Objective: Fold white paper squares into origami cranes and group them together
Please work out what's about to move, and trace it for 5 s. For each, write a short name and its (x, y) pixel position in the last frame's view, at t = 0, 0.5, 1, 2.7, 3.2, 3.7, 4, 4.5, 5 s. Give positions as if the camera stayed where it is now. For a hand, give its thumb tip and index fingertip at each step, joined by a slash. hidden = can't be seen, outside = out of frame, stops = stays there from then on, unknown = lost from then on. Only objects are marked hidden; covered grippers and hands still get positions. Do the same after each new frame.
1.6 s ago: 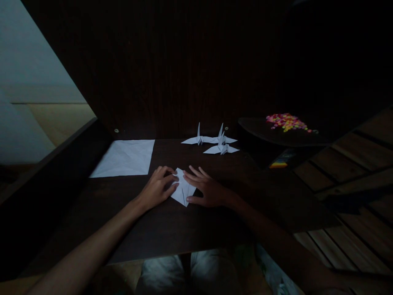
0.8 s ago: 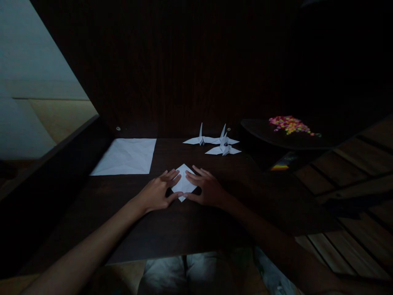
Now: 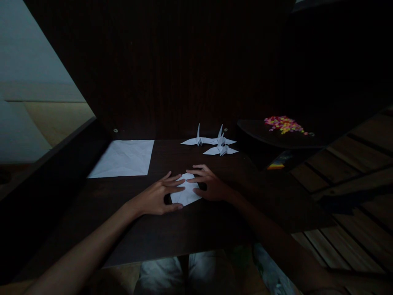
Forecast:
partly folded white origami paper: (185, 189) (183, 184) (182, 175) (189, 196) (189, 191) (190, 200) (187, 186) (178, 170) (179, 175)
left hand: (180, 210)/(188, 189) (168, 189)/(184, 183) (174, 186)/(179, 172) unknown
right hand: (195, 190)/(186, 182) (200, 192)/(185, 180) (193, 180)/(187, 178) (195, 178)/(188, 180) (189, 184)/(187, 170) (190, 182)/(191, 181) (196, 173)/(194, 163) (197, 183)/(189, 163) (190, 185)/(186, 179)

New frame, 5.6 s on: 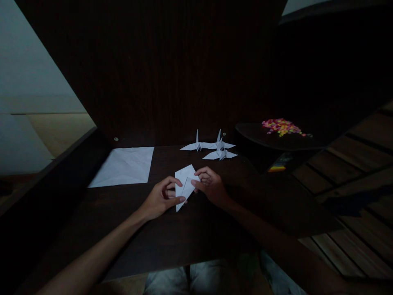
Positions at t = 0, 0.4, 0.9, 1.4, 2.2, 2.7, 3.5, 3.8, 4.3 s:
partly folded white origami paper: (185, 184) (186, 184) (185, 181) (185, 191) (183, 196) (184, 197) (184, 192) (184, 195) (183, 197)
left hand: (185, 200)/(183, 187) (185, 207)/(187, 184) (185, 207)/(185, 182) (181, 189)/(180, 177) (179, 190)/(182, 183) (179, 187)/(180, 178) (179, 190)/(180, 175) (181, 188)/(180, 184) (179, 185)/(179, 185)
right hand: (192, 182)/(196, 177) (193, 180)/(196, 169) (191, 183)/(194, 170) (189, 185)/(188, 180) (189, 192)/(187, 190) (191, 191)/(187, 183) (191, 188)/(188, 176) (189, 186)/(188, 184) (190, 185)/(187, 185)

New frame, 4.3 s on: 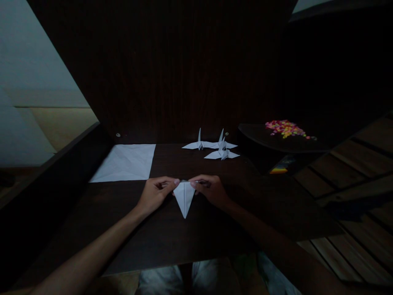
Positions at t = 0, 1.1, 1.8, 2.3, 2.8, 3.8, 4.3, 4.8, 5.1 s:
left hand: (180, 183)/(180, 183) (179, 190)/(182, 177) (177, 183)/(177, 180) (177, 198)/(180, 187) (174, 194)/(178, 191) (175, 185)/(179, 178) (174, 181)/(170, 181) (180, 190)/(186, 181) (180, 191)/(184, 176)
right hand: (191, 184)/(189, 184) (194, 187)/(191, 181) (197, 185)/(193, 178) (197, 185)/(192, 185) (196, 202)/(190, 185) (196, 182)/(191, 177) (196, 174)/(194, 176) (194, 176)/(194, 179) (191, 184)/(186, 181)

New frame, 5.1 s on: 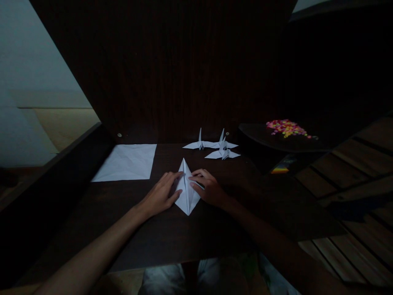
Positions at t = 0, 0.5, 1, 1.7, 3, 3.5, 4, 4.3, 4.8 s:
partly folded white origami paper: (187, 188) (187, 196) (188, 207) (177, 180) (180, 181) (188, 194) (188, 194) (181, 181) (185, 187)
left hand: (181, 191)/(184, 175) (183, 203)/(189, 183) (182, 209)/(193, 190) (167, 187)/(179, 176) (178, 190)/(186, 183) (187, 195)/(183, 200) (188, 196)/(186, 196) (180, 181)/(179, 179) (182, 183)/(179, 174)
right hand: (192, 183)/(187, 181) (190, 199)/(187, 175) (191, 190)/(187, 175) (198, 188)/(195, 179) (195, 182)/(192, 182) (191, 185)/(190, 186) (195, 184)/(191, 179) (190, 200)/(188, 185) (198, 173)/(194, 180)

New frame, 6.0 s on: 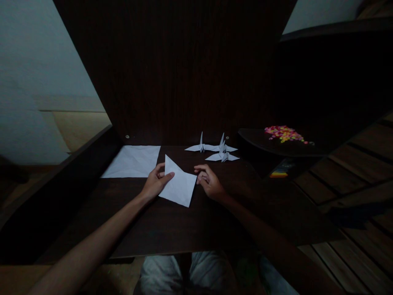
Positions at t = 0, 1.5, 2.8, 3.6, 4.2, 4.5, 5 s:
partly folded white origami paper: (177, 184) (178, 176) (180, 190) (187, 189) (190, 187) stops
left hand: (176, 173)/(169, 164) (168, 189)/(177, 168) (179, 180)/(180, 182) (184, 196)/(185, 175) (184, 196)/(185, 174) unknown
right hand: (198, 179)/(194, 170) (193, 185)/(190, 181) (191, 185)/(194, 185) (194, 180)/(195, 177) (197, 183)/(197, 172) (200, 184)/(197, 169) (202, 185)/(197, 169)

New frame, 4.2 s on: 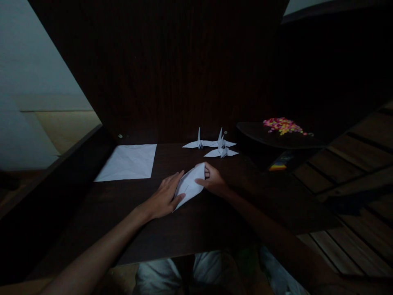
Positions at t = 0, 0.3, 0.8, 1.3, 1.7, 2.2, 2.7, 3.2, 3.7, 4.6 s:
partly folded white origami paper: (190, 185) (191, 185) (193, 186) (191, 188) (191, 188) (189, 195) (188, 189) (188, 190) (190, 190) (189, 195)
right hand: (197, 181)/(197, 169) (200, 182)/(196, 166) (202, 183)/(196, 167) (200, 167)/(202, 164) (198, 172)/(199, 167) (195, 176)/(196, 176) (192, 180)/(191, 172) (192, 180)/(192, 167) (190, 191)/(189, 172) (190, 202)/(185, 173)

